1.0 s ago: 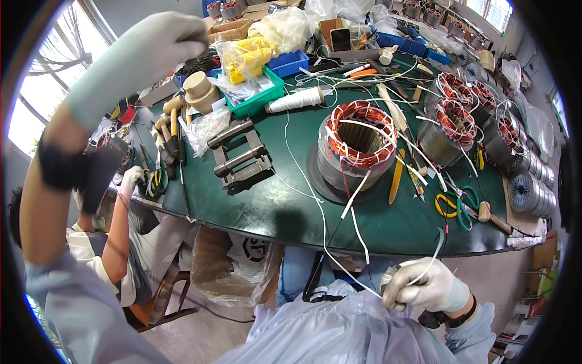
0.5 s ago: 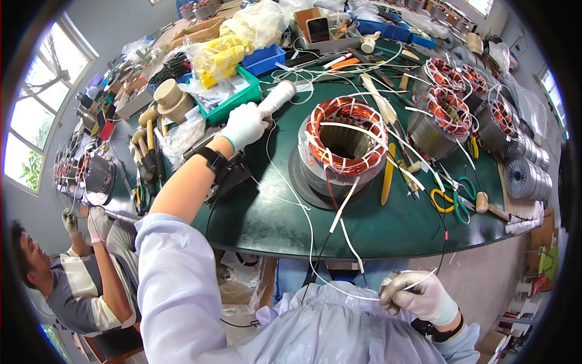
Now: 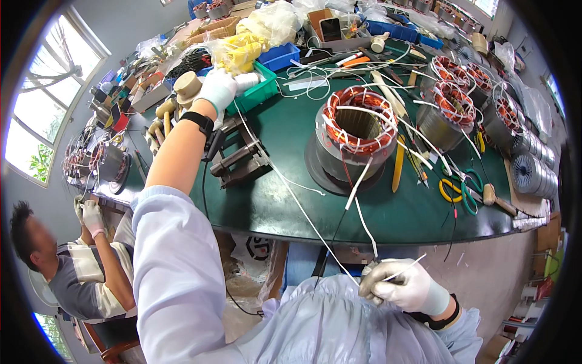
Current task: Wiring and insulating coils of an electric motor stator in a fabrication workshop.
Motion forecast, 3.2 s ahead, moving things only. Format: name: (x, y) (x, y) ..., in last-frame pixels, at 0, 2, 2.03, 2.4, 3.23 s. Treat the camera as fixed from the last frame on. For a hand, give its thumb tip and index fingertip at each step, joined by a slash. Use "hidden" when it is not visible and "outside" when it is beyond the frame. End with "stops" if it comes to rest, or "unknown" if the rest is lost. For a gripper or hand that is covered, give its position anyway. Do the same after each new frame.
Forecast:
white lacing cord: (300, 207) (325, 207) (326, 208) (331, 207) (303, 191)
thin metal lacing needle: (406, 268) (389, 244) (389, 245) (394, 247) (371, 237)
left hand: (230, 89)/(233, 87) (383, 261)/(387, 247) (384, 262)/(387, 247) (385, 259)/(391, 245) (366, 236)/(361, 226)
right hand: (375, 289)/(363, 292) (401, 248)/(399, 236) (401, 249)/(398, 238) (401, 249)/(399, 239) (384, 246)/(379, 236)

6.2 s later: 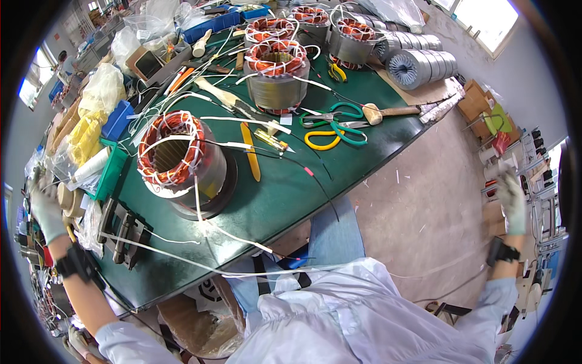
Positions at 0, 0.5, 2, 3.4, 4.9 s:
green-handled scissors: (336, 122) (324, 126) (222, 309) (341, 124) (341, 124)
white lacing cord: (264, 272) (253, 302) (146, 295) (247, 257) (285, 219)
right hand: (512, 179)/(506, 166) (343, 132)/(316, 107) (220, 323)/(205, 321) (362, 211)/(353, 213) (244, 142)/(232, 153)

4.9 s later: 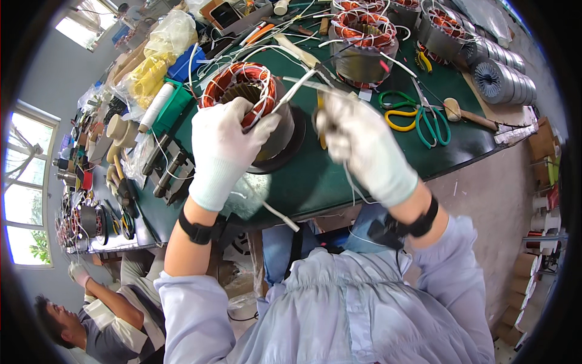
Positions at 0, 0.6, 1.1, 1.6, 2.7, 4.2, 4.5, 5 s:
copper-wound stator with lead wires: (250, 111) (246, 108) (257, 114) (261, 128) (253, 123) stops
white lacing cord: (353, 196) (365, 197) (372, 200) hidden hidden (369, 220) (368, 215) (365, 207)
left hand: (274, 119)/(251, 113) (271, 117)/(254, 107) (211, 119)/(218, 115) (219, 147)/(219, 139) (326, 221)/(335, 214) (280, 227)/(280, 226) (318, 229)/(319, 227) (310, 224)/(308, 221)
right hand: (335, 101)/(318, 110) (333, 114)/(341, 99) (298, 108)/(292, 105) (307, 114)/(302, 114) (356, 234)/(354, 223) (372, 257)/(366, 236) (348, 192)/(331, 204) (340, 207)/(327, 206)

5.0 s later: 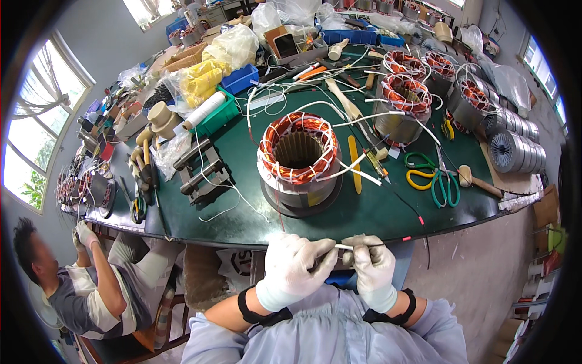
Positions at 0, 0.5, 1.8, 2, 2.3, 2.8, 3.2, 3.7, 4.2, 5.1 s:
left hand: (330, 252)/(330, 248) (241, 97)/(249, 104) (308, 189)/(307, 175) (313, 194)/(312, 184) (312, 199)/(308, 187) (308, 205)/(310, 191) (309, 203)/(307, 190) (303, 191)/(308, 181) (299, 188)/(303, 180) (293, 182)/(292, 177)
right hand: (357, 243)/(345, 241) (367, 194)/(369, 206) (339, 194)/(338, 182) (336, 206)/(332, 189) (342, 212)/(333, 196) (347, 215)/(332, 197) (346, 217)/(331, 200) (333, 197)/(336, 189) (330, 195)/(335, 189) (329, 204)/(328, 186)

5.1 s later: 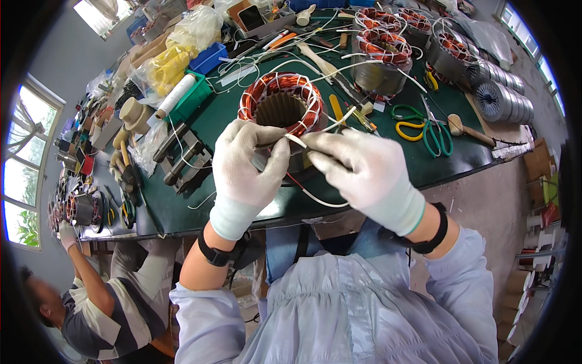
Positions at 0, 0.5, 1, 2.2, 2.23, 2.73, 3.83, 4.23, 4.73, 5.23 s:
white lacing cord: hidden hidden (401, 212) (383, 165) (389, 167) (395, 181) (390, 191) (388, 195) (396, 182) (397, 184)
left hand: (275, 144)/(274, 138) (274, 139)/(275, 132) (209, 125)/(210, 124) (277, 162)/(275, 140) (302, 169)/(314, 149) (367, 117)/(366, 114) (365, 127)/(364, 123) (362, 139)/(364, 131) (363, 140)/(365, 124) (377, 146)/(374, 140)
right hand: (319, 161)/(314, 141) (324, 139)/(322, 127) (394, 248)/(396, 247) (399, 70)/(388, 73) (407, 75)/(393, 77) (411, 106)/(391, 109) (398, 133)/(383, 122) (406, 124)/(386, 125) (416, 116)/(402, 117) (410, 127)/(400, 129)

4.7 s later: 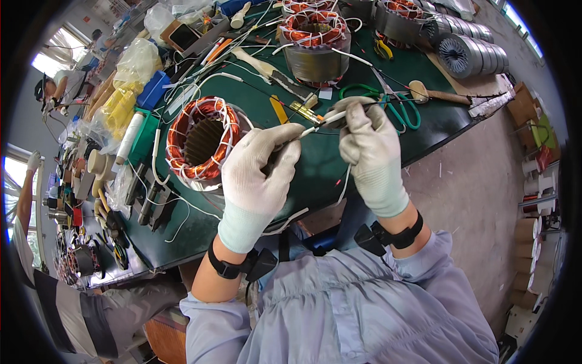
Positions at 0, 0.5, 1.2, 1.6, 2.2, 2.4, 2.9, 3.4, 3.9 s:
white lacing cord: (345, 184) (344, 188) (342, 194) (342, 194) (343, 192) (338, 185) (341, 190) (342, 190) (339, 194)
left hand: (294, 148)/(293, 129) (313, 150)/(305, 145) (311, 142)/(301, 139) (305, 132)/(309, 150) (313, 144)/(310, 156) (307, 144)/(298, 135) (289, 149)/(293, 141) (289, 150)/(293, 141) (283, 154)/(284, 141)
right hand: (355, 102)/(339, 106) (347, 118)/(336, 123) (349, 117)/(339, 120) (343, 113)/(335, 115) (356, 107)/(343, 114) (355, 102)/(341, 110) (338, 111)/(326, 115) (336, 117)/(321, 121) (306, 131)/(301, 136)

